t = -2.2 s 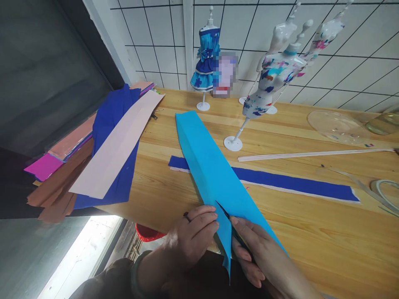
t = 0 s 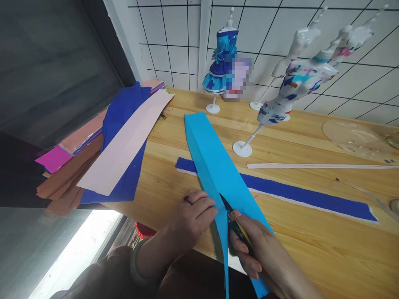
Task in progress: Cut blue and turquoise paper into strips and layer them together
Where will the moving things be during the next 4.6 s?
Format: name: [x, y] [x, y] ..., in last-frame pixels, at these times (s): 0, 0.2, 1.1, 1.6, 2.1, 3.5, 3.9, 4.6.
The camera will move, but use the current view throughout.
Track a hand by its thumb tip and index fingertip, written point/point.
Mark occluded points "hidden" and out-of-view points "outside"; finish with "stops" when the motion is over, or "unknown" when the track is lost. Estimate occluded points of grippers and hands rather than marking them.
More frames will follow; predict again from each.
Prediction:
black and yellow thread snips: [234, 223] [234, 221] [234, 222] [232, 215] [230, 211] [229, 211] [229, 210] [227, 202]
left hand: [213, 214]/[218, 214] [213, 212]/[218, 214] [213, 214]/[218, 214] [213, 213]/[218, 214] [214, 214]/[217, 215] [207, 200]/[214, 197] [206, 193]/[208, 195] [206, 195]/[209, 196]
right hand: [231, 208]/[239, 242] [231, 207]/[240, 243] [230, 209]/[241, 244] [227, 201]/[234, 231] [226, 197]/[233, 227] [225, 198]/[233, 225] [225, 196]/[234, 227] [220, 190]/[226, 212]

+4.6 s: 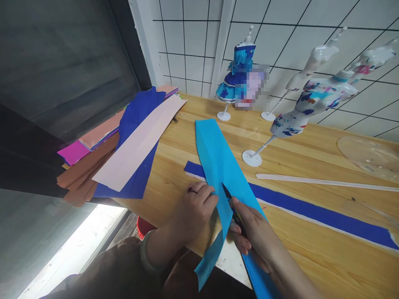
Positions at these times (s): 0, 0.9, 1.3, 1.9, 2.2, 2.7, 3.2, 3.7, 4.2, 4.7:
turquoise paper sheet: [233, 189] [233, 188] [233, 186] [232, 186] [232, 186] [230, 185] [229, 182] [228, 182] [228, 182] [230, 186]
black and yellow thread snips: [235, 210] [235, 210] [233, 204] [232, 203] [231, 204] [230, 204] [227, 196] [226, 196] [227, 196] [240, 210]
left hand: [214, 201]/[217, 203] [213, 201]/[217, 203] [213, 202]/[216, 203] [213, 202]/[217, 204] [213, 200]/[218, 201] [210, 192]/[215, 189] stops
right hand: [229, 197]/[234, 220] [230, 196]/[233, 216] [226, 190]/[232, 211] [224, 189]/[230, 210] [224, 190]/[230, 209] [223, 190]/[231, 214] [220, 182]/[227, 202] [219, 181]/[226, 202] [218, 182]/[228, 201] [236, 200]/[233, 213]

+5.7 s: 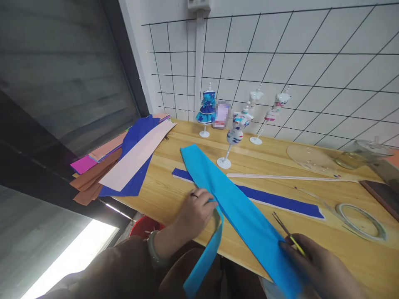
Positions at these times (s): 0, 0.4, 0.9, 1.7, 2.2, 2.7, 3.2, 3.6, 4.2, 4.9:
turquoise paper sheet: [234, 206] [264, 224] [268, 224] [266, 223] [262, 219] [259, 216] [256, 213] stops
black and yellow thread snips: [291, 238] [350, 263] [314, 265] [279, 260] [275, 241] [262, 235] [256, 230] [253, 226] [251, 224] [251, 223]
left hand: [214, 206]/[217, 207] [258, 247]/[257, 247] [217, 202]/[220, 200] [224, 214]/[228, 212] [227, 219]/[227, 220] stops
right hand: [282, 242]/[284, 248] [338, 259]/[344, 270] [297, 263]/[296, 257] [272, 266]/[268, 254] [279, 243]/[269, 246] [260, 227]/[267, 254] [252, 221]/[254, 244] [248, 214]/[251, 241] [247, 216]/[256, 239] [247, 215]/[257, 239]

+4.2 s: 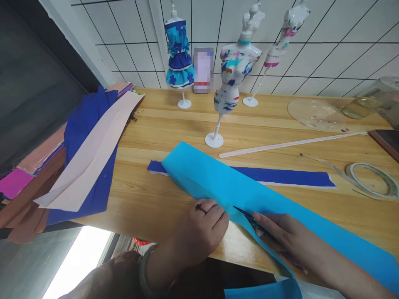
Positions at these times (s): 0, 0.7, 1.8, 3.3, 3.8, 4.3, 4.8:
turquoise paper sheet: [260, 203] [261, 204] [252, 199] [251, 201] [248, 198] [247, 196] [245, 194]
black and yellow thread snips: [257, 223] [257, 221] [244, 213] [244, 217] [235, 208] [232, 205] [231, 206]
left hand: [224, 219]/[224, 219] [223, 220]/[224, 219] [225, 223]/[226, 219] [207, 211]/[206, 216] stops
right hand: [252, 216]/[265, 239] [251, 213]/[265, 239] [236, 203]/[255, 225] [237, 207]/[248, 232] [227, 198]/[246, 221] [225, 197]/[244, 220] [224, 199]/[242, 218]

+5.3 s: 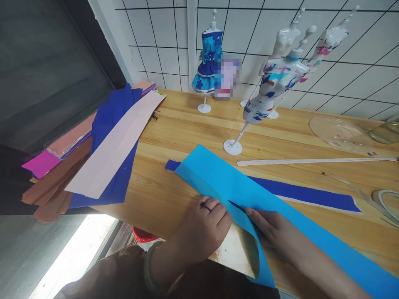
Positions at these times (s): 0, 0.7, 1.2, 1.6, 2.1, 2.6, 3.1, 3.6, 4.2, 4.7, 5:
turquoise paper sheet: [266, 205] [265, 206] [263, 202] [261, 198] [260, 198] [260, 198] [256, 196] [255, 193] [253, 192] stops
black and yellow thread snips: [249, 216] [252, 217] [240, 206] [237, 204] [237, 205] [237, 206] [236, 203] [231, 199] [227, 196] stops
left hand: [224, 219]/[225, 221] [219, 212]/[221, 213] [218, 211]/[222, 214] [218, 212]/[221, 214] [218, 212]/[218, 218] [206, 201]/[206, 202] [204, 204]/[205, 208] stops
right hand: [243, 207]/[261, 229] [246, 206]/[260, 231] [234, 197]/[250, 219] [232, 194]/[248, 217] [231, 197]/[247, 216] [231, 198]/[248, 218] [231, 196]/[246, 217] [226, 191]/[239, 210] [222, 189]/[238, 208] stops

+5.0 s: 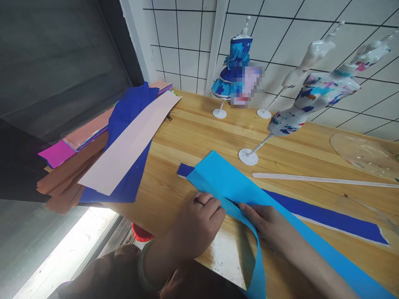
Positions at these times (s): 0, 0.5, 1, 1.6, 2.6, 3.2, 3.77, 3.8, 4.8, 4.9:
turquoise paper sheet: [272, 208] [272, 208] [270, 207] [270, 208] [268, 207] [267, 207] [267, 206] [267, 206] [263, 204] [262, 204]
black and yellow thread snips: [243, 210] [247, 212] [238, 201] [243, 204] [233, 197] [232, 197] [233, 197] [232, 197] [227, 192] [226, 191]
left hand: [216, 215]/[218, 219] [216, 214]/[217, 220] [218, 214]/[218, 218] [217, 211]/[219, 213] [217, 211]/[218, 213] [216, 211]/[217, 214] [208, 200]/[212, 196] [207, 200]/[212, 197] [207, 200]/[211, 203] [207, 200]/[211, 203]
right hand: [237, 202]/[254, 223] [242, 204]/[259, 227] [234, 194]/[248, 215] [238, 194]/[253, 219] [227, 187]/[241, 210] [226, 189]/[240, 207] [226, 189]/[243, 207] [226, 189]/[243, 207] [221, 184]/[232, 203] [219, 183]/[230, 203]

